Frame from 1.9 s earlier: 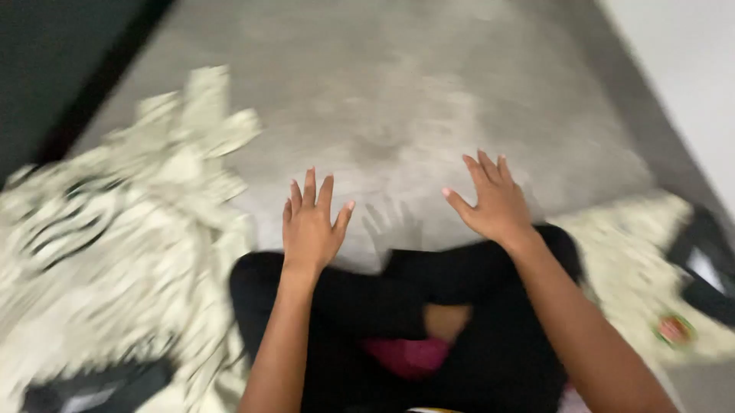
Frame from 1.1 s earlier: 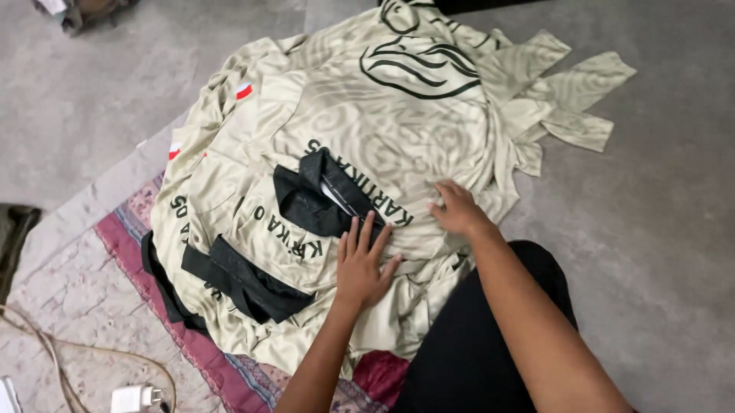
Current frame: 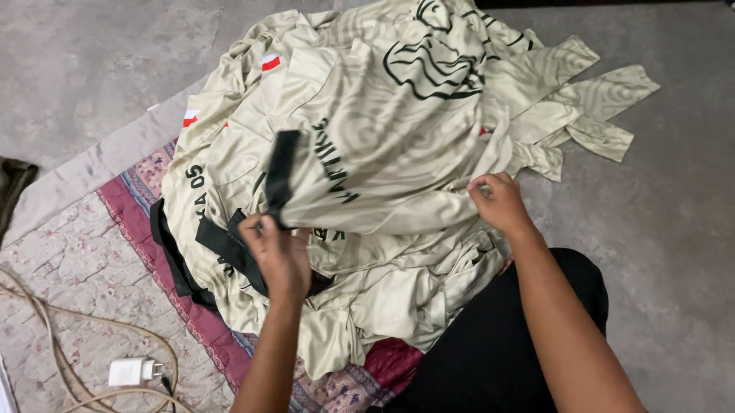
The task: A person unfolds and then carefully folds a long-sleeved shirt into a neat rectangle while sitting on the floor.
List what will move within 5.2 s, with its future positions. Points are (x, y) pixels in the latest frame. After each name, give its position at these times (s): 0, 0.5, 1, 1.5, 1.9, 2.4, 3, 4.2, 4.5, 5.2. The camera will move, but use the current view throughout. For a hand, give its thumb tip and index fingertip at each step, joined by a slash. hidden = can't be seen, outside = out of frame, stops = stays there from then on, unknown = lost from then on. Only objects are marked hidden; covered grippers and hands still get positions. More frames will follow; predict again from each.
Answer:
cream long-sleeved shirt with black collar: (385, 143) (357, 159) (347, 158) (337, 155) (339, 152) (366, 163) (363, 166) (374, 172) (371, 168) (619, 212)
left hand: (263, 220)/(266, 222) (257, 229)/(232, 220) (408, 249)/(413, 192) (372, 275)/(365, 261) (375, 295)/(364, 261) (355, 300)/(361, 263) (322, 299)/(333, 269) (334, 325)/(341, 297) (331, 323)/(338, 291) (537, 223)/(552, 207)
right hand: (470, 193)/(472, 189) (457, 214)/(455, 187) (442, 220)/(431, 208) (431, 182)/(432, 168) (460, 162)/(459, 155) (538, 144)/(553, 161) (531, 145)/(537, 169) (561, 174)/(558, 144) (554, 180)/(530, 161) outside

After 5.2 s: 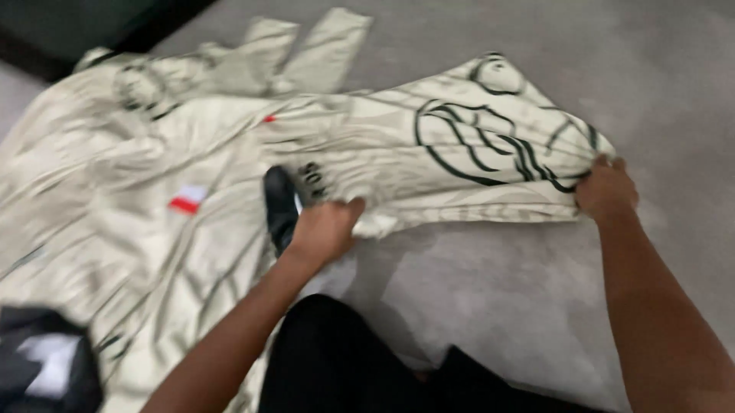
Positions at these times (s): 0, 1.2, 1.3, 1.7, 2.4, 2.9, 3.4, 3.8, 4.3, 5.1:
cream long-sleeved shirt with black collar: (425, 155) (531, 226) (526, 225) (522, 204) stops
left hand: (349, 233)/(351, 210) (381, 171)/(379, 177) (376, 170)/(374, 175) (396, 169)/(388, 167) (412, 168)/(406, 165) (404, 162)/(412, 161) (391, 161)/(391, 169) (390, 167)/(384, 176) (398, 181)/(376, 153) (382, 170)/(373, 176)
right hand: (590, 183)/(601, 165) (556, 228)/(562, 214) (507, 197)/(509, 191) (416, 132)/(401, 134) (441, 148)/(436, 141) (418, 146)/(419, 144) (400, 156)/(415, 155) (428, 119)/(453, 119) (416, 91)/(418, 86) (395, 132)/(394, 118)

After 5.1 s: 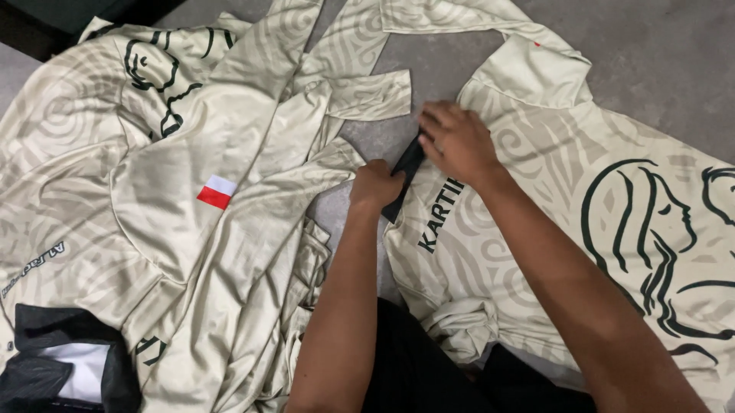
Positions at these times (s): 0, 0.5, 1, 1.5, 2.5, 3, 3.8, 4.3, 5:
cream long-sleeved shirt with black collar: (563, 229) (568, 229) (558, 229) (555, 229) (562, 242) (586, 246) (540, 229) (524, 235) (530, 244)
left hand: (398, 175)/(386, 180) (394, 183)/(380, 186) (373, 200)/(362, 195) (439, 187)/(425, 166) (465, 203)/(456, 174) (462, 203)/(454, 175) (423, 203)/(413, 169) (451, 202)/(448, 169) (452, 179)/(425, 166)
right hand: (421, 138)/(419, 120) (426, 149)/(430, 118) (440, 170)/(434, 146) (686, 251)/(706, 237) outside/(697, 263) outside (705, 325)/(709, 339) (693, 272)/(696, 287) (710, 254)/(708, 266)

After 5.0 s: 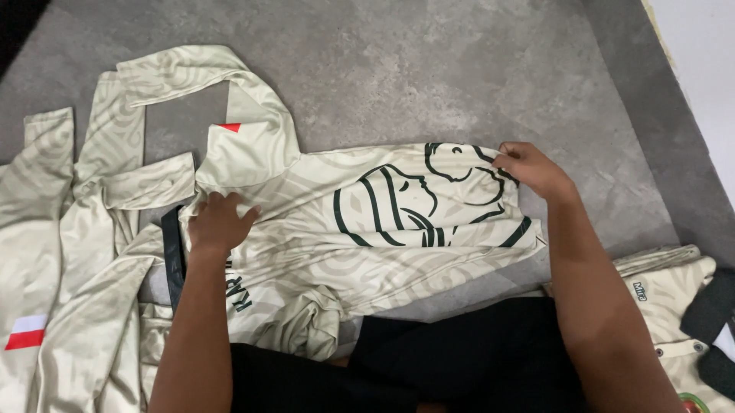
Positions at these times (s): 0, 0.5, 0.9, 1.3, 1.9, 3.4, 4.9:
cream long-sleeved shirt with black collar: (356, 224) (355, 226) (354, 226) (355, 222) (347, 216) (335, 182) (322, 137)
left hand: (258, 206)/(238, 204) (258, 204)/(240, 200) (260, 207)/(239, 200) (271, 203)/(256, 185) (272, 194)/(254, 176) (268, 179)/(241, 157) (287, 234)/(257, 202)
right hand: (494, 158)/(500, 168) (508, 126)/(515, 100) (506, 142)/(512, 138) (472, 152)/(470, 133) (443, 172)/(442, 158) (386, 158)/(403, 126) (481, 196)/(485, 177)

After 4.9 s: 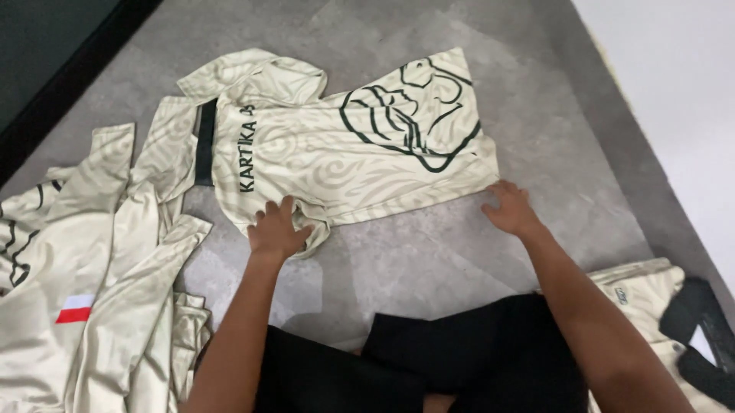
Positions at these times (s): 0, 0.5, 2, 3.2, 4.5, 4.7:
cream long-sleeved shirt with black collar: (345, 149) (350, 149) (356, 161) (359, 160) (338, 157) (339, 157)
left hand: (311, 227)/(287, 200) (320, 247)/(302, 238) (271, 301)/(259, 284) (239, 237)/(222, 242) (198, 179)/(191, 177) (205, 173)/(195, 179)
right hand: (483, 207)/(487, 192) (481, 210)/(484, 199) (498, 230)/(497, 227) (363, 266)/(358, 258) (231, 274)/(226, 266) (233, 275)/(226, 266)

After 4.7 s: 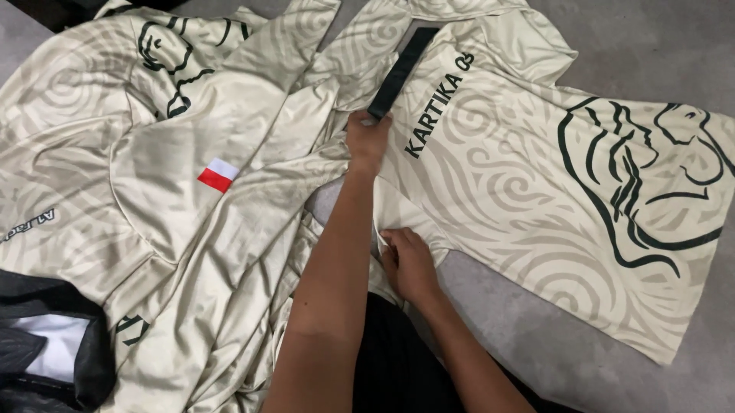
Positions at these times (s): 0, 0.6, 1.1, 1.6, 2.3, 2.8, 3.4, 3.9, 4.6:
cream long-sleeved shirt with black collar: (540, 178) (544, 178) (538, 186) (538, 186) (553, 196) (551, 187) (549, 195) (546, 197) (549, 211)
left hand: (388, 118)/(370, 116) (375, 117)/(366, 106) (437, 191)/(419, 191) (440, 305)/(400, 259) (397, 293)/(364, 258) (393, 268)/(366, 240) (433, 312)/(413, 268) (416, 270)/(426, 236) (394, 284)/(394, 257)
right hand: (385, 250)/(382, 236) (383, 253)/(380, 239) (538, 304)/(537, 288) (642, 327)/(652, 325) (679, 360)/(681, 348) (673, 367)/(673, 352) (664, 363)/(662, 356) (664, 367)/(676, 359) (681, 384)/(683, 382)

